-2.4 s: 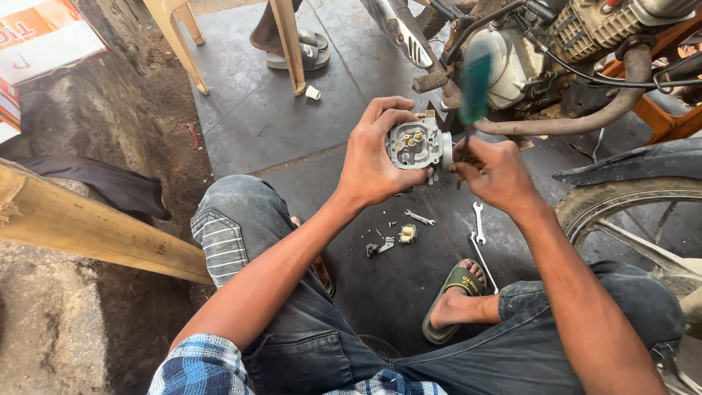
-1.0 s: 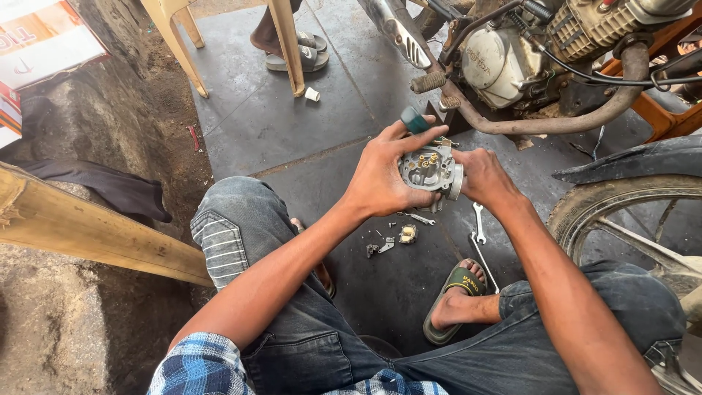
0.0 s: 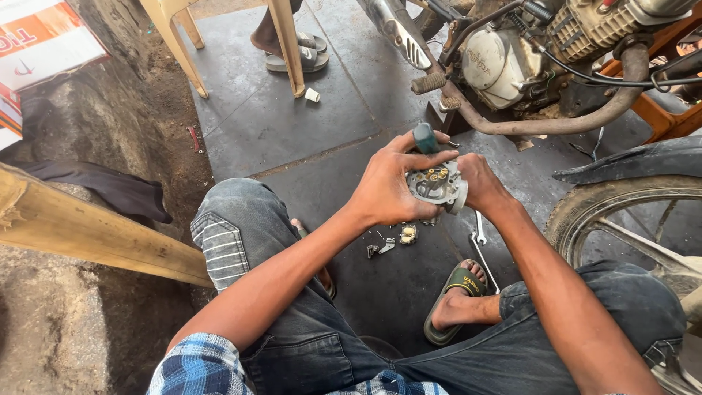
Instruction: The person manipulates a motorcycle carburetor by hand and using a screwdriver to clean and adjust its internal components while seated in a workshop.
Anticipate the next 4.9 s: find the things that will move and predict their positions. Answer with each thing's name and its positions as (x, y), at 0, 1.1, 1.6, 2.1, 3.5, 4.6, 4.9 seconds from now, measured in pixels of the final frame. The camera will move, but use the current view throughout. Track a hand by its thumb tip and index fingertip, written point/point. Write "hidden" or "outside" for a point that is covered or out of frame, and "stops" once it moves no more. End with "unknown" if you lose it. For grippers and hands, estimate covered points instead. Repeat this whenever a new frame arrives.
grey metal carburetor body: (435, 184) (428, 168) (431, 167) (433, 169) (432, 168) (433, 187) (432, 192)
long green-handled screwdriver: (430, 150) (486, 135) (489, 120) (477, 122) (483, 120) (436, 140) (440, 146)
left hand: (437, 208)/(454, 156) (426, 193)/(444, 136) (431, 197)/(451, 122) (431, 201)/(455, 119) (434, 197)/(437, 100) (433, 215)/(452, 134) (429, 218)/(457, 153)
right hand: (437, 187)/(438, 177) (515, 116)/(484, 129) (535, 115)/(521, 119) (528, 115)/(513, 120) (533, 112)/(511, 117) (455, 168)/(439, 148) (447, 179)/(427, 164)

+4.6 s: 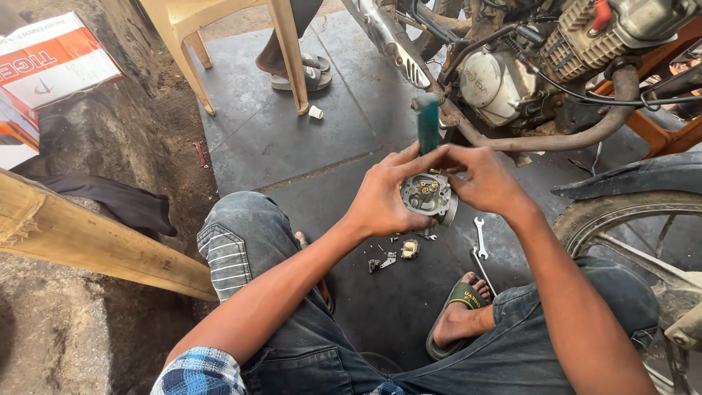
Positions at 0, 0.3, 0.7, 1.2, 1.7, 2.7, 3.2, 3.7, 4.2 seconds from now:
grey metal carburetor body: (427, 195) (425, 200) (428, 199) (418, 191) (417, 207) (417, 211) (422, 211) (419, 222) (417, 207)
long green-handled screwdriver: (429, 150) (433, 156) (436, 155) (576, 105) (592, 109) (561, 97) (574, 103) (563, 103) (571, 107)
left hand: (427, 222)/(443, 144) (424, 226)/(448, 162) (426, 228)/(451, 162) (419, 211)/(410, 132) (410, 220)/(419, 174) (416, 229)/(417, 182) (424, 232)/(421, 187) (417, 242)/(409, 204) (408, 227)/(407, 192)
right hand: (448, 177)/(432, 158) (442, 188)/(422, 174) (433, 186)/(419, 163) (580, 94)/(578, 92) (626, 84)/(625, 77) (579, 78)/(581, 76) (596, 80)/(600, 81) (585, 77)/(587, 75) (591, 89)/(592, 85)

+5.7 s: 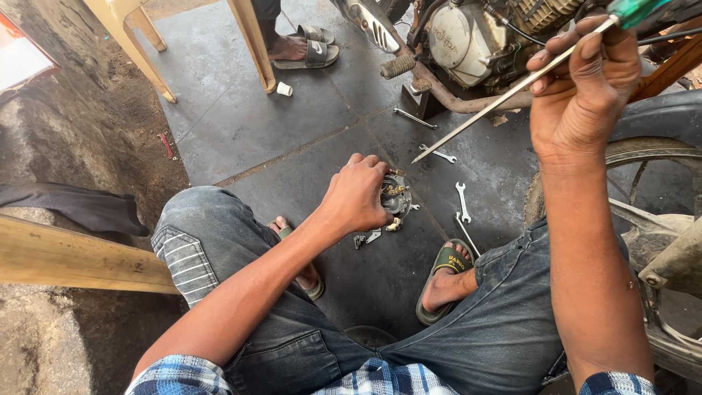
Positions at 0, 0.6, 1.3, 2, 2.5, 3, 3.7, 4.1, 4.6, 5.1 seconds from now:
long green-handled screwdriver: (548, 68) (539, 73) (535, 76) (519, 80) (515, 84) (515, 79) (518, 78) stops
right hand: (591, 43)/(578, 42) (582, 47)/(569, 45) (579, 49)/(562, 50) (560, 52)/(543, 53) (552, 56)/(535, 59) (534, 67)/(515, 60) (513, 83)/(500, 77) (508, 87)/(498, 78) (505, 90)/(501, 80) (520, 86)/(578, 5)

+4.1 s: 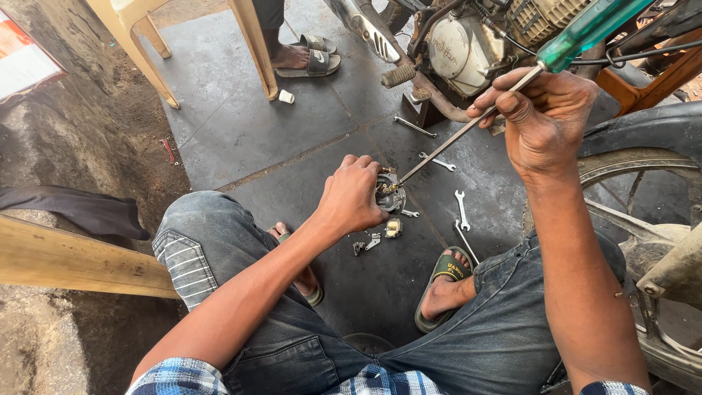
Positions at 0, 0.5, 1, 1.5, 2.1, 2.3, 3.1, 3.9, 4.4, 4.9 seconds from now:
long green-handled screwdriver: (518, 87) (521, 88) (520, 85) (529, 90) (530, 92) (531, 93) (533, 88) (544, 90) stops
right hand: (505, 95)/(495, 86) (502, 98)/(498, 88) (516, 94)/(572, 17) (593, 68)/(561, 52) (582, 78)/(557, 57) (579, 81)/(555, 59) (589, 64)/(565, 48) (579, 86)/(577, 67) (600, 74)/(581, 72) (608, 79)/(597, 51)

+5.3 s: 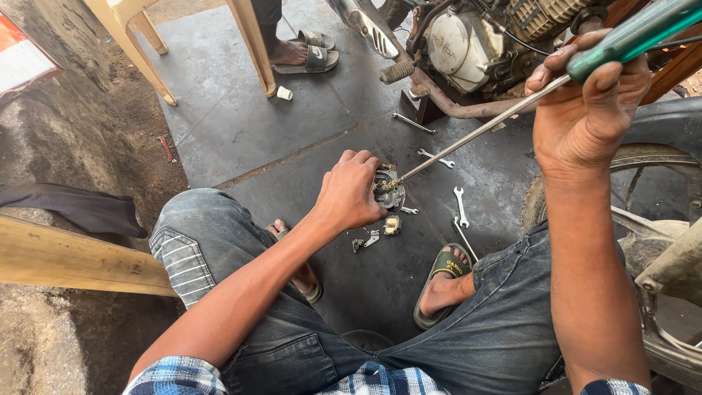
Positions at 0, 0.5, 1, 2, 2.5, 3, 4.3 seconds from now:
long green-handled screwdriver: (546, 90) (546, 89) (546, 93) (524, 75) (515, 85) (556, 83) (566, 160)
left hand: (380, 210)/(376, 168) (380, 210)/(376, 168) (380, 209)/(376, 171) (373, 205)/(368, 167) (369, 203)/(365, 173) (383, 200)/(379, 162) (389, 211)/(393, 161)
right hand: (605, 78)/(584, 58) (598, 78)/(584, 66) (585, 84)/(586, 60) (577, 57)/(529, 43) (569, 70)/(537, 69) (630, 52)/(585, 44) (591, 173)/(569, 169)

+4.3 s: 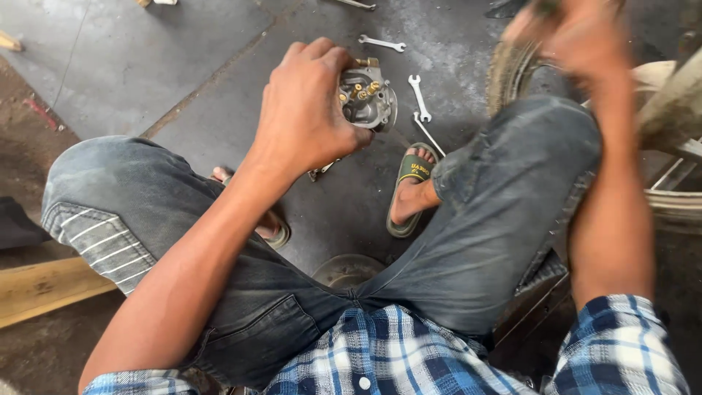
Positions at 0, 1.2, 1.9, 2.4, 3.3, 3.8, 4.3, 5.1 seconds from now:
grey metal carburetor body: (364, 97) (351, 85) (352, 105) (354, 106) (346, 111) (359, 126) (361, 133) (365, 123)
long green-handled screwdriver: (537, 22) hidden (439, 42) outside outside (61, 5) (114, 51) hidden
long silver ring-end wrench: (430, 136) hidden (383, 25) outside outside outside outside hidden
left hand: (361, 129)/(351, 66) (353, 109)/(337, 66) (357, 125)/(336, 86) (349, 125)/(332, 101) (337, 128)/(328, 93) (351, 135)/(350, 94) (352, 143)/(356, 107) (364, 151)/(352, 118)
right hand: (567, 29)/(541, 33) (442, 126)/(436, 135) (434, 42)/(426, 56) outside outside outside outside/(34, 53) (36, 45)/(70, 48)

